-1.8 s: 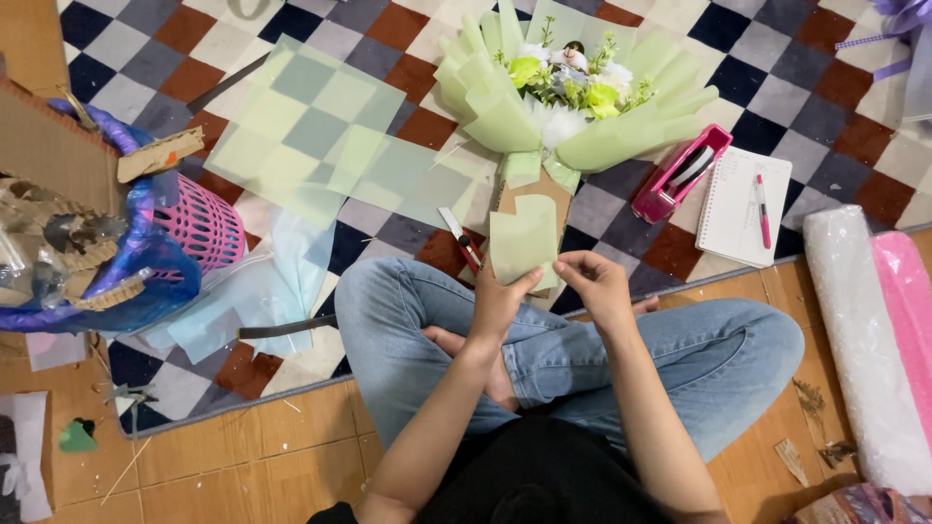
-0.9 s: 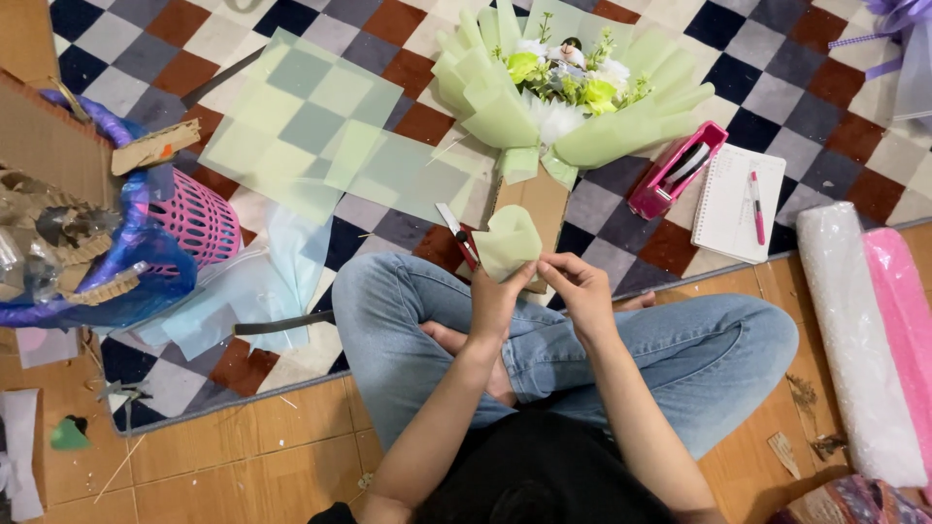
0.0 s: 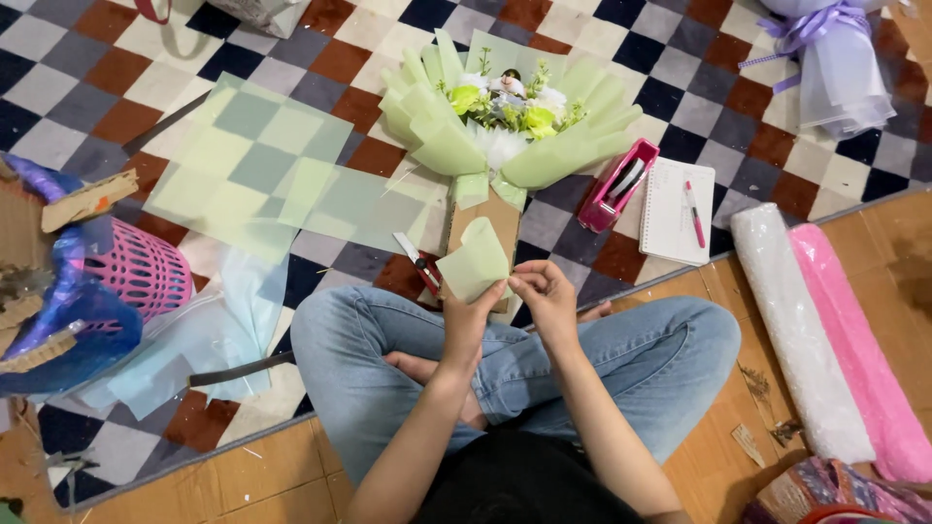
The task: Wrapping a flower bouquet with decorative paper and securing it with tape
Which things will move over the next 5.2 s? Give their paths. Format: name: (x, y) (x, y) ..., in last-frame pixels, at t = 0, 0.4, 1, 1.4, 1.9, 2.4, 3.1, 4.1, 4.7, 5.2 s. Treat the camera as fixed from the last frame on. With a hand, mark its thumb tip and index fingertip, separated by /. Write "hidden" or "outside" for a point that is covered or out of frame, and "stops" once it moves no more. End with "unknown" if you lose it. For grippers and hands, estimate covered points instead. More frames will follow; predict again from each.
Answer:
small pale green wrapping paper piece: (473, 262) (469, 256) (386, 242) (408, 234) (414, 235) (415, 226) (440, 241) (494, 250) (481, 267) (441, 270)
left hand: (515, 269)/(492, 262) (511, 276)/(485, 262) (428, 248)/(417, 254) (445, 240)/(434, 245) (448, 240)/(437, 245) (452, 232)/(440, 236) (481, 255)/(461, 251) (512, 275)/(492, 264) (499, 278)/(490, 276) (456, 278)/(446, 271)
right hand: (508, 278)/(516, 265) (501, 275)/(504, 268) (497, 211)/(497, 183) (496, 202)/(492, 183) (486, 209)/(490, 178) (468, 201)/(490, 193) (490, 257)/(490, 242) (520, 282)/(535, 259) (505, 289)/(515, 275) (473, 277)/(474, 268)

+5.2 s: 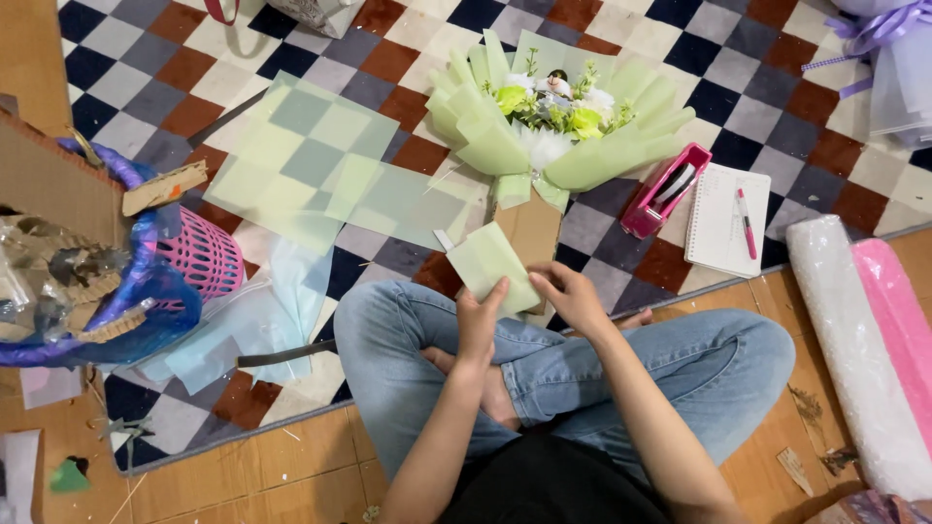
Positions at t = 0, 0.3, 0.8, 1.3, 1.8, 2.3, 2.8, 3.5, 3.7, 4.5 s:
small pale green wrapping paper piece: (491, 268) (441, 245) (444, 237) (444, 238) (447, 239) (501, 242) (517, 281) (489, 279) (497, 266) (505, 264)
left hand: (507, 276)/(496, 269) (457, 250)/(447, 244) (457, 240)/(447, 236) (456, 244)/(447, 238) (460, 246)/(449, 241) (512, 261)/(500, 250) (532, 266)/(517, 263) (522, 294)/(505, 288) (520, 279)/(504, 274) (528, 284)/(513, 278)
right hand: (523, 277)/(524, 267) (535, 202)/(534, 177) (530, 205)/(532, 182) (527, 206)/(530, 175) (537, 205)/(532, 183) (521, 275)/(524, 268) (538, 303)/(545, 295) (515, 300)/(519, 292) (513, 301)/(521, 275) (525, 292)/(531, 283)

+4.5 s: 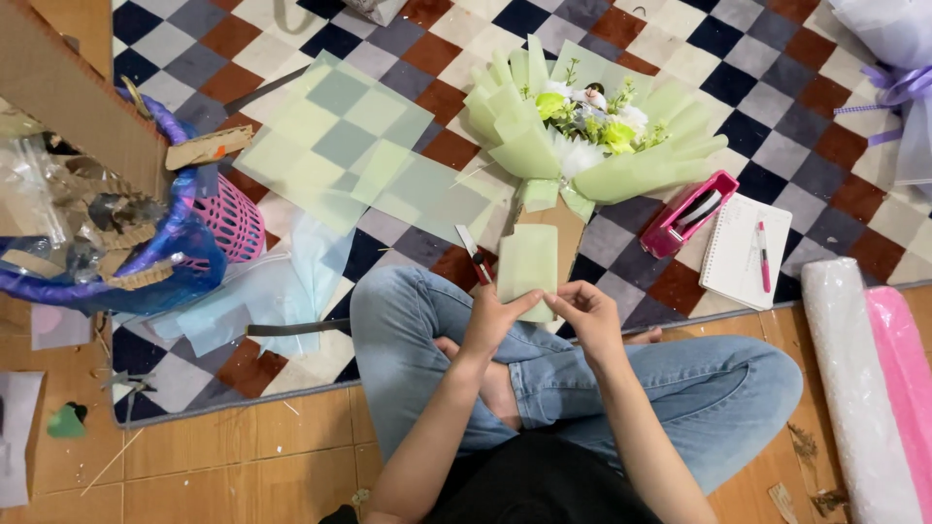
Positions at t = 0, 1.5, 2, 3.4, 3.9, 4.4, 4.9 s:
small pale green wrapping paper piece: (529, 268) (490, 320) (463, 275) (474, 244) (507, 239) (528, 229) (527, 229)
left hand: (550, 290)/(535, 283) (521, 342)/(503, 324) (495, 285)/(477, 277) (508, 258)/(493, 256) (545, 260)/(524, 254) (563, 252)/(540, 244) (559, 248)/(539, 250)
right hand: (543, 299)/(550, 290) (518, 339)/(520, 330) (498, 285)/(497, 277) (503, 277)/(507, 262) (534, 268)/(542, 256) (552, 258)/(554, 257) (552, 255)/(555, 255)

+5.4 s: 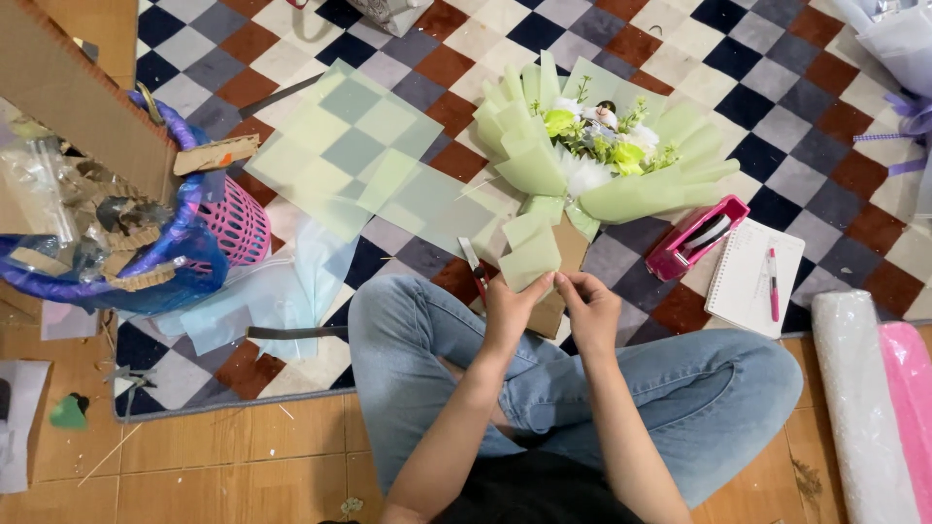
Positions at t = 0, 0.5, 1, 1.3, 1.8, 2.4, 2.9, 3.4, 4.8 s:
small pale green wrapping paper piece: (530, 253) (534, 251) (533, 257) (530, 261) (533, 259) (531, 258) (524, 259) (512, 254) (507, 275)
left hand: (562, 269)/(540, 261) (556, 272)/(541, 274) (559, 281)/(542, 275) (560, 290)/(541, 279) (560, 282)/(541, 275) (551, 284)/(535, 276) (544, 284)/(532, 273) (547, 276)/(530, 269) (538, 278)/(524, 269)
right hand: (553, 276)/(557, 274) (550, 279)/(550, 276) (556, 283)/(553, 282) (552, 294)/(551, 293) (565, 278)/(565, 278) (553, 279)/(557, 272) (550, 280)/(552, 273) (549, 278)/(551, 271) (534, 284)/(532, 274)

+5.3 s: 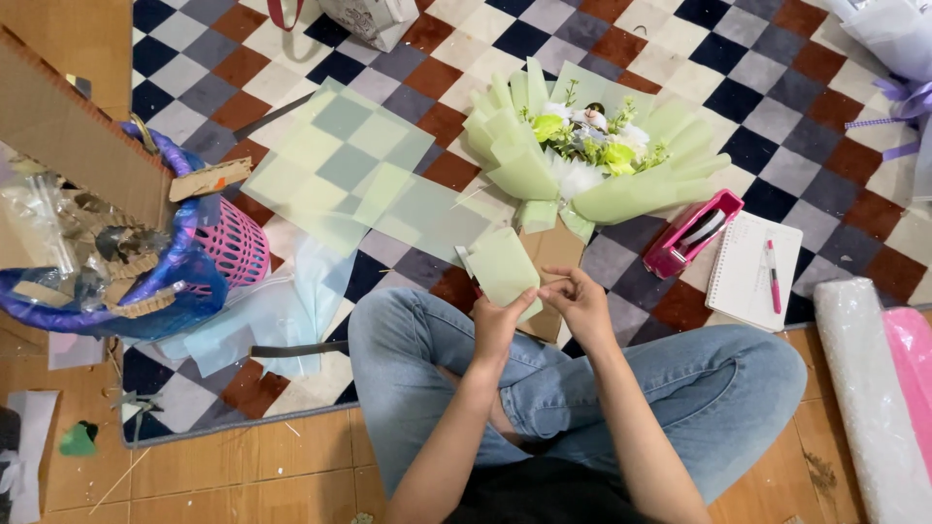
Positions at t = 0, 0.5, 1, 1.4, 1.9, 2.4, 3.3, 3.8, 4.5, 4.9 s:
small pale green wrapping paper piece: (502, 268) (514, 257) (515, 254) (514, 254) (521, 267) (546, 200) (546, 192) (549, 195) (545, 205) (545, 207)
left hand: (540, 289)/(519, 281) (553, 279)/(521, 265) (548, 279)/(514, 255) (543, 278)/(497, 245) (544, 280)/(503, 252) (541, 219)/(522, 203) (536, 213)/(530, 211) (539, 219)/(533, 211) stops
right hand: (537, 296)/(542, 270) (548, 282)/(548, 281) (552, 280)/(553, 281) (547, 278)/(551, 280) (545, 282)/(549, 283) (573, 217)/(574, 217) (571, 217)/(577, 219) (570, 218)/(573, 218) (565, 217)/(567, 215) (562, 217)/(567, 215)

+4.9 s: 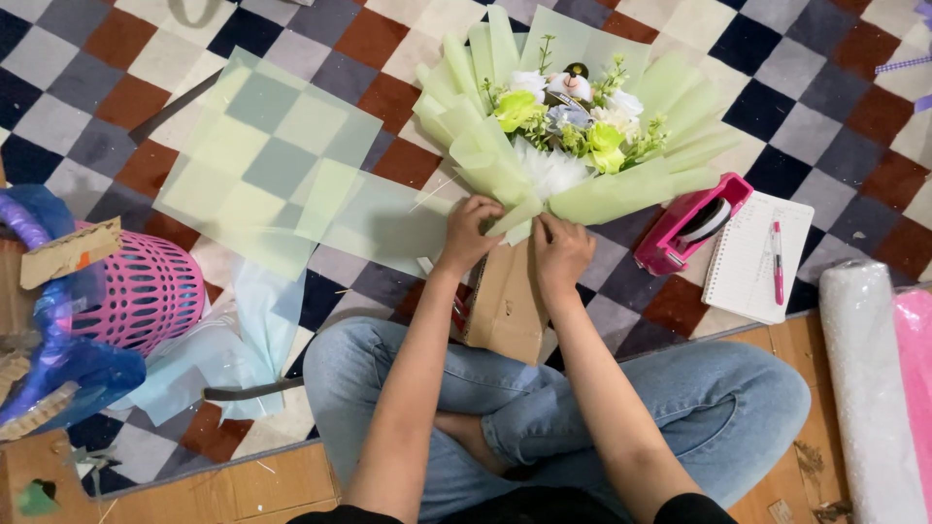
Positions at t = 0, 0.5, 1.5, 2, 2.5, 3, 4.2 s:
small pale green wrapping paper piece: (515, 211) (514, 206) (509, 209) (503, 201) (490, 199) (548, 382) (556, 362)
left hand: (507, 234)/(504, 216) (498, 211)/(499, 202) (529, 240)/(533, 216) (526, 226)/(513, 220) (494, 209)/(460, 199) (513, 376)/(512, 357) (516, 390)/(511, 369)
right hand: (537, 220)/(542, 219) (524, 222)/(537, 220) (539, 238)/(537, 221) (556, 278)/(557, 263) (524, 241)/(558, 189) (584, 407)/(580, 382) (617, 353)/(613, 351)

